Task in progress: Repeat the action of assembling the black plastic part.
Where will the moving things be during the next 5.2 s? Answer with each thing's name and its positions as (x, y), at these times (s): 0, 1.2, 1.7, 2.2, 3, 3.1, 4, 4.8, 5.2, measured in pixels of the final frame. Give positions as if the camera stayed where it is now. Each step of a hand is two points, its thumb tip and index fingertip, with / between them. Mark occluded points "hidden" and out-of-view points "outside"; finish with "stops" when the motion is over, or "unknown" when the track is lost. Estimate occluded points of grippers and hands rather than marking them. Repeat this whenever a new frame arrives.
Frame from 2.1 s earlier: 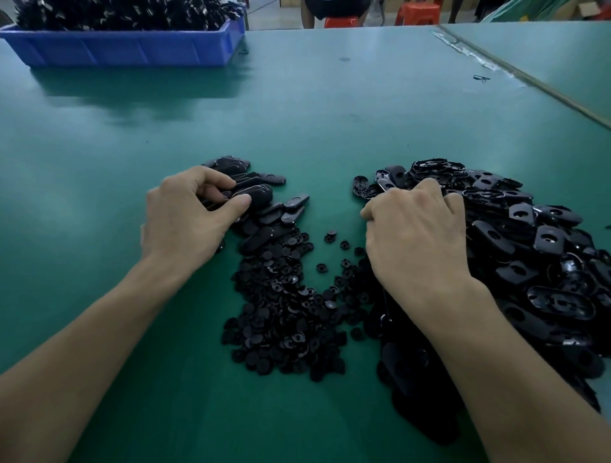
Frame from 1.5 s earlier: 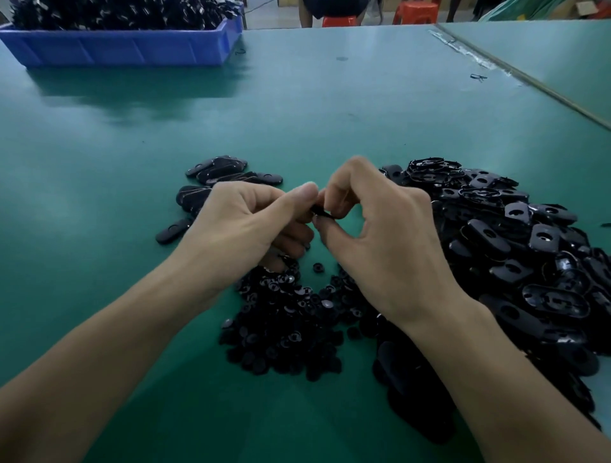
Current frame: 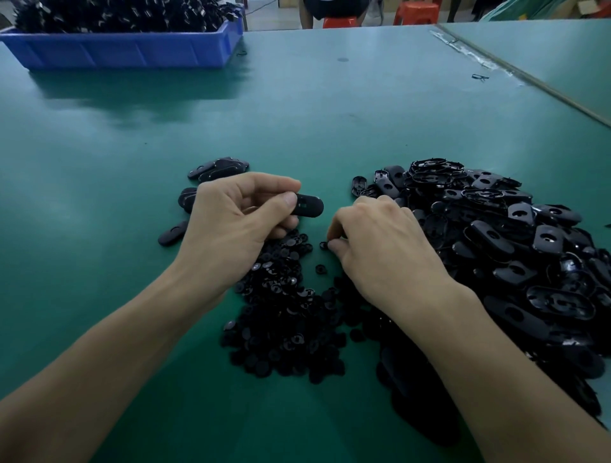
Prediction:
black oval plastic plate: (303, 205) (309, 204) (309, 203) (308, 200) (319, 206) (320, 207) (312, 219) (313, 216) (322, 219)
left hand: (291, 197)/(299, 188) (300, 207)/(302, 194) (303, 210)/(303, 193) (301, 208)/(302, 190) (310, 213)/(314, 195) (312, 215)/(316, 194) (323, 231)/(327, 209) (319, 225)/(319, 205) (321, 228)/(325, 211)
right hand: (331, 233)/(333, 232) (334, 206)/(340, 202) (340, 203)/(351, 193) (340, 202)/(352, 195) (337, 211)/(339, 194) (336, 211)/(339, 203) (327, 226)/(319, 220) (324, 220)/(323, 214) (326, 223)/(331, 222)

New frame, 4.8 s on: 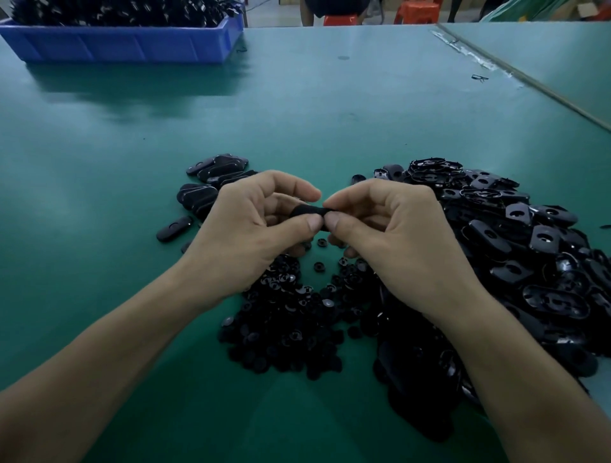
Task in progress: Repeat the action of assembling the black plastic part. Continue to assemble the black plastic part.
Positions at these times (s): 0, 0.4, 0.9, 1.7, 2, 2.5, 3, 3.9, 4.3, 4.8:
black oval plastic plate: (313, 214) (322, 216) (318, 226) (251, 194) (249, 194) hidden hidden hidden hidden hidden
black oval plastic plate: hidden hidden hidden hidden hidden hidden (332, 204) (293, 193) (291, 185) (303, 201)
left hand: (319, 223)/(319, 203) (321, 226)/(325, 209) (324, 233)/(320, 223) (257, 193)/(247, 190) (253, 192)/(244, 183) (282, 197)/(277, 202) (326, 211)/(316, 194) (307, 197)/(306, 179) (297, 199)/(290, 165) (299, 205)/(314, 183)
right hand: (324, 218)/(323, 212) (326, 221)/(331, 220) (325, 229)/(329, 230) (384, 210)/(399, 197) (363, 212)/(366, 198) (387, 206)/(367, 198) (352, 195)/(342, 188) (342, 213)/(330, 203) (315, 234)/(318, 233) (338, 225)/(336, 228)

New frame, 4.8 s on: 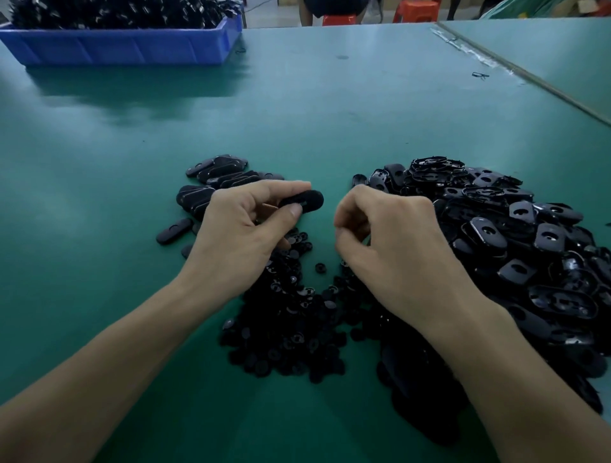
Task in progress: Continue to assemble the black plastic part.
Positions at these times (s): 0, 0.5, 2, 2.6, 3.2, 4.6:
black oval plastic plate: (302, 201) (314, 210) (313, 227) (315, 220) (318, 226) (234, 196)
left hand: (298, 205)/(312, 182) (309, 218)/(312, 200) (322, 232)/(327, 215) (318, 230)/(315, 207) (319, 234)/(319, 214) (235, 185)/(232, 175)
right hand: (338, 225)/(335, 228) (327, 216)/(325, 207) (325, 227)/(340, 228) (323, 226)/(316, 213) (327, 229)/(324, 225) (348, 208)/(354, 216)

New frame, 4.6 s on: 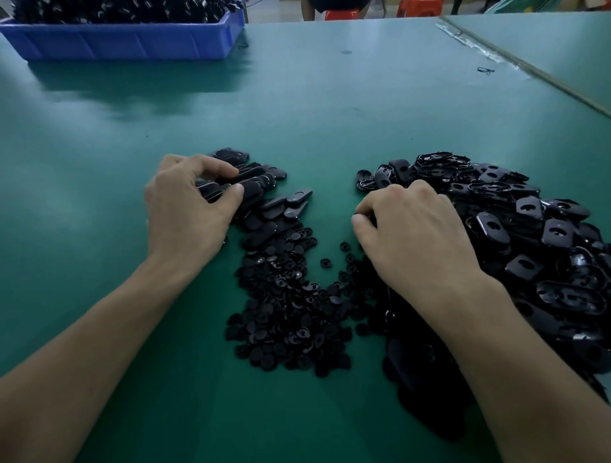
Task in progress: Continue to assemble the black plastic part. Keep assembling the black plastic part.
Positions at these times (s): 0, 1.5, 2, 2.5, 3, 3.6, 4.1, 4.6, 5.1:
black oval plastic plate: hidden (310, 193) (308, 199) (319, 207) (322, 208) (317, 209) (317, 213) (312, 211) (322, 207)
left hand: (241, 181)/(239, 170) (302, 192)/(306, 177) (305, 200)/(304, 183) (317, 213)/(321, 195) (324, 213)/(329, 196) (326, 220)/(331, 197) (329, 221)/(329, 204) (319, 215)/(320, 192) (318, 209)/(313, 198)
right hand: (355, 204)/(362, 212) (327, 230)/(346, 229) (344, 197)/(340, 206) (326, 207)/(323, 203) (331, 208)/(328, 204) (328, 213)/(324, 208) (327, 212)/(339, 215) (327, 213)/(322, 196) (324, 215)/(320, 191)

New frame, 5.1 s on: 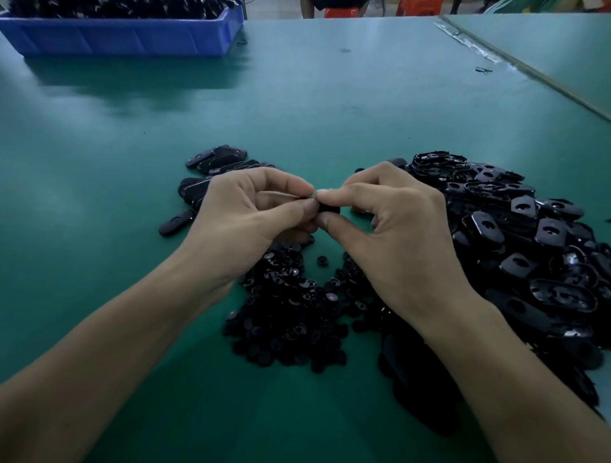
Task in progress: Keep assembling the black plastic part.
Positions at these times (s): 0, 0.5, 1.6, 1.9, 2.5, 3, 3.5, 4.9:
black oval plastic plate: (320, 205) (315, 207) (322, 195) (324, 196) (319, 203) (311, 204) (324, 209) (240, 193)
left hand: (316, 207)/(310, 197) (317, 215)/(316, 201) (320, 217)/(316, 185) (316, 209)/(322, 185) (320, 217)/(327, 192) (321, 215)/(320, 197) (325, 222)/(323, 199) (256, 186)/(250, 171)
right hand: (322, 213)/(318, 189) (329, 208)/(318, 203) (340, 193)/(343, 194) (334, 198)/(337, 195) (331, 204)/(323, 196) (323, 210)/(313, 196) (327, 217)/(333, 212) (380, 198)/(370, 190)

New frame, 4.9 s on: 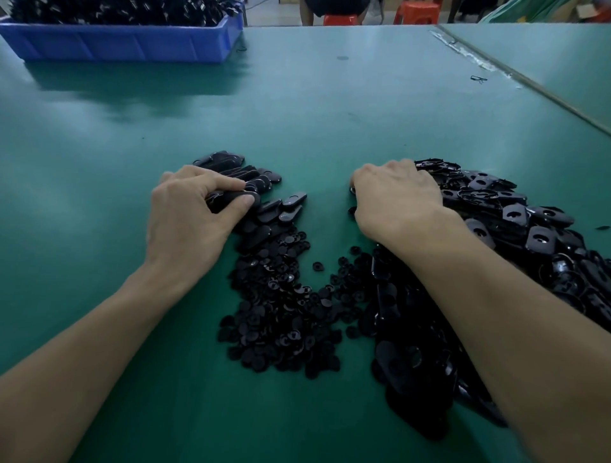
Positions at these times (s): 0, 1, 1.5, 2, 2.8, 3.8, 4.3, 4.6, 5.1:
black oval plastic plate: hidden (308, 204) (315, 208) (300, 202) (300, 206) (306, 208) (314, 213) (316, 214) (311, 220)
left hand: (252, 193)/(246, 178) (305, 186)/(318, 211) (299, 212)/(309, 202) (289, 197)/(296, 190) (292, 209)/(296, 196) (298, 214)/(302, 199) (307, 220)/(311, 203) (317, 223)/(321, 202) (322, 234)/(327, 209)
right hand: (374, 206)/(364, 198) (314, 199)/(286, 171) (328, 209)/(322, 198) (305, 248)/(312, 241) (325, 221)/(331, 226) (340, 210)/(334, 203) (334, 209)/(325, 195) (328, 215)/(326, 212) (325, 224)/(319, 215)

